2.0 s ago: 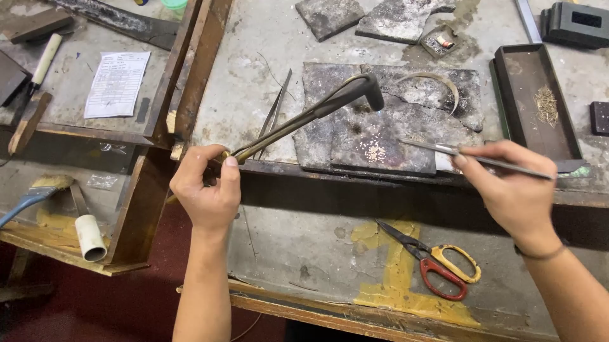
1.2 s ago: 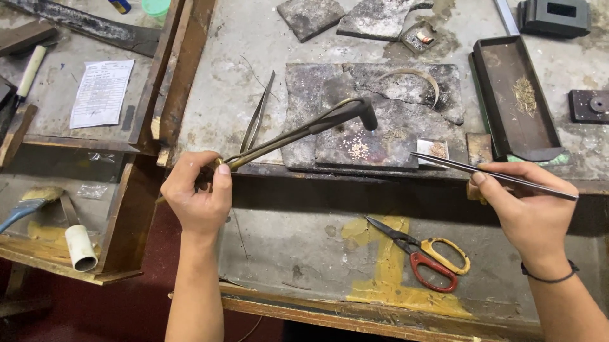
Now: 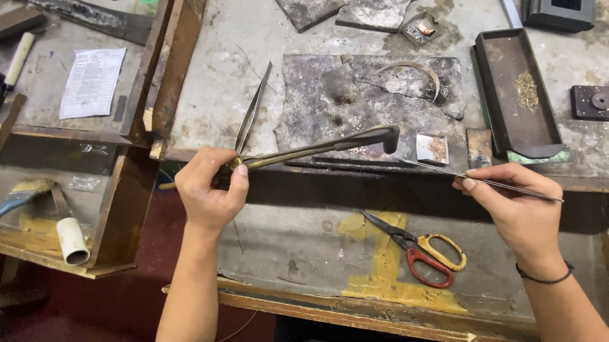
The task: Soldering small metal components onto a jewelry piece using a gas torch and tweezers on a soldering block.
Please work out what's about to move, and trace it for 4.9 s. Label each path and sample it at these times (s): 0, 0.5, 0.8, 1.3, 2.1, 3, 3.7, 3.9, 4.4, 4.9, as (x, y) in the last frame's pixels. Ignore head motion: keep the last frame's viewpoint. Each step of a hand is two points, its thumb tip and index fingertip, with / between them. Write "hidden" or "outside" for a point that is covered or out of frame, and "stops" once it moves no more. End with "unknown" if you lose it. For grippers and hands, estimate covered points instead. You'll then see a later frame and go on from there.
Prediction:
brass gas torch with black nozzle: (306, 152) (308, 149) (308, 150) (308, 150) (314, 155) (312, 152) (315, 155) (315, 155) (315, 155) (291, 138)
left hand: (239, 163)/(238, 161) (243, 163)/(242, 158) (244, 163)/(243, 159) (243, 163)/(242, 159) (250, 165)/(248, 162) (245, 163)/(244, 159) (250, 165)/(248, 161) (251, 165)/(248, 161) (251, 166)/(249, 161) (222, 161)/(224, 156)

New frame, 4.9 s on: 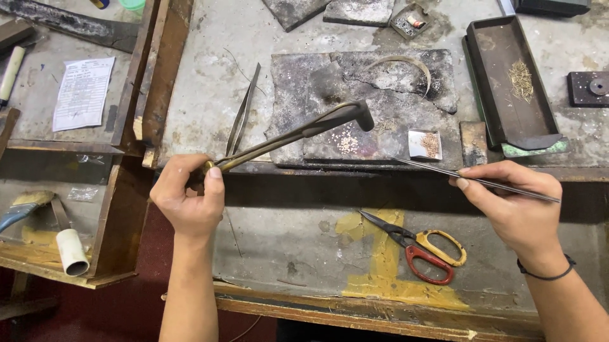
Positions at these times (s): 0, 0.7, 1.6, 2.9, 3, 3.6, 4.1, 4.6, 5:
brass gas torch with black nozzle: (280, 141) (273, 138) (240, 114) (253, 123) (253, 124) (255, 123) stops
long steel tweezers: (478, 180) (519, 166) (438, 121) (483, 119) (486, 120) (480, 120) (480, 122) (475, 120) (456, 129)
left hand: (210, 168)/(212, 162) (203, 167)/(204, 160) (180, 159)/(181, 154) (192, 160)/(191, 155) (192, 160)/(191, 156) (194, 159)/(193, 156) (195, 160)/(195, 156) stops
right hand: (459, 179)/(464, 174) (498, 162)/(506, 158) (420, 121)/(429, 117) (465, 119)/(467, 116) (464, 120)/(470, 116) (463, 118)/(465, 117) (460, 125)/(464, 120) (455, 123)/(460, 117) (441, 129)/(444, 125)

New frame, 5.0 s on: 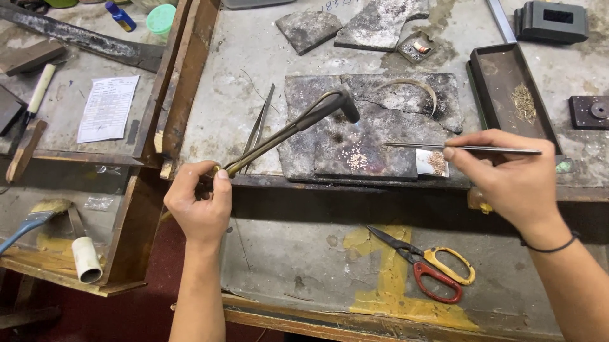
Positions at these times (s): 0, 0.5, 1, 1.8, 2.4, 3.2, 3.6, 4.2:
brass gas torch with black nozzle: (273, 141) (283, 143) (288, 144) (288, 144) (287, 144) (289, 145) (288, 146) (266, 134)
long steel tweezers: (462, 148) (442, 151) (441, 150) (439, 150) (435, 154) (433, 156) (433, 156) (510, 167)
left hand: (217, 171)/(217, 168) (228, 170)/(228, 168) (235, 170)/(234, 169) (235, 169)/(234, 168) (236, 170)/(234, 168) (237, 169)/(236, 168) (235, 170)/(235, 168) (210, 170)/(210, 166)
right hand: (448, 148)/(450, 144) (428, 152)/(431, 149) (427, 149)/(431, 145) (425, 148)/(430, 144) (424, 150)/(426, 149) (423, 152)/(426, 152) (423, 153)/(424, 151) (490, 161)/(493, 158)

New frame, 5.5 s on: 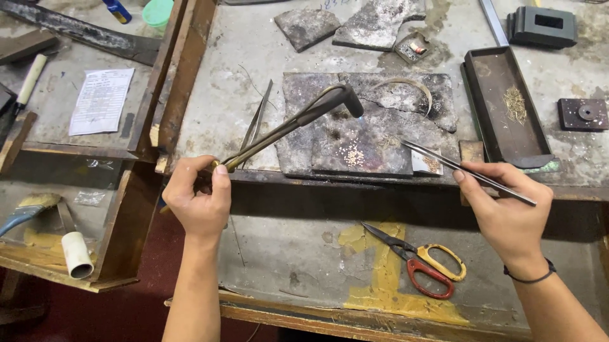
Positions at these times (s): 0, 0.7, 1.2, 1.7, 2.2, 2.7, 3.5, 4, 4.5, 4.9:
long steel tweezers: (468, 172) (462, 183) (460, 191) (458, 192) (457, 191) (466, 187) (422, 148) stops
right hand: (461, 171)/(465, 166) (453, 182)/(460, 176) (451, 188)/(458, 183) (449, 189)/(453, 186) (448, 188)/(449, 187) (449, 185)/(453, 180) (412, 147)/(411, 148) stops

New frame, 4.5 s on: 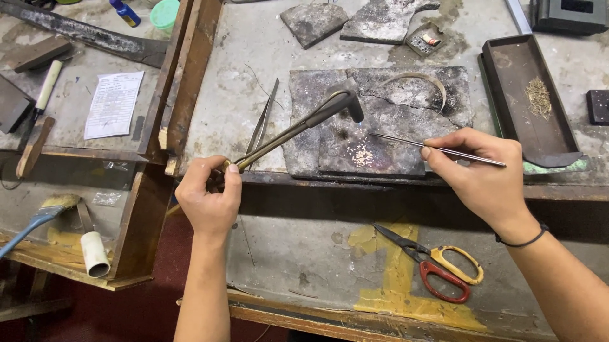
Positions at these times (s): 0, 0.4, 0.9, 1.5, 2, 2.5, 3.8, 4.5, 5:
long steel tweezers: (437, 148) (435, 148) (433, 149) (430, 151) (431, 152) (522, 185) (531, 187) (483, 177) (480, 181)
left hand: (229, 165)/(228, 163) (226, 166)/(225, 164) (226, 166)/(226, 164) (228, 166)/(227, 164) (225, 166)/(225, 165) (218, 168)/(219, 164) stops
right hand: (426, 148)/(430, 149) (425, 148)/(427, 149) (422, 148)/(423, 148) (420, 150)/(422, 150) (420, 149)/(422, 151) (507, 177)/(516, 173) (510, 183)/(517, 171) (476, 177)/(481, 174) (472, 182)/(479, 177)

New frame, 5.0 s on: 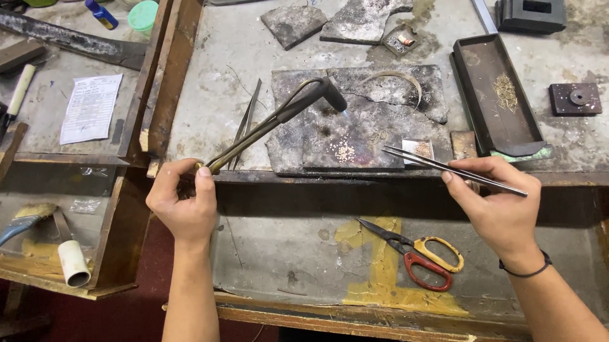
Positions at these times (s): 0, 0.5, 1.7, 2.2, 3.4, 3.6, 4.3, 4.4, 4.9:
brass gas torch with black nozzle: (258, 133) (258, 134) (260, 133) (259, 133) (267, 137) stops
long steel tweezers: (454, 171) (451, 168) (461, 169) (438, 167) (410, 146) stops
left hand: (200, 169)/(198, 165) (201, 168)/(199, 164) (202, 168)/(202, 163) (203, 165)/(203, 164) (213, 165)/(213, 163) stops
right hand: (447, 173)/(453, 168) (446, 169)/(448, 165) (452, 170)/(454, 169) (431, 167)/(436, 164) (404, 146)/(407, 145) stops

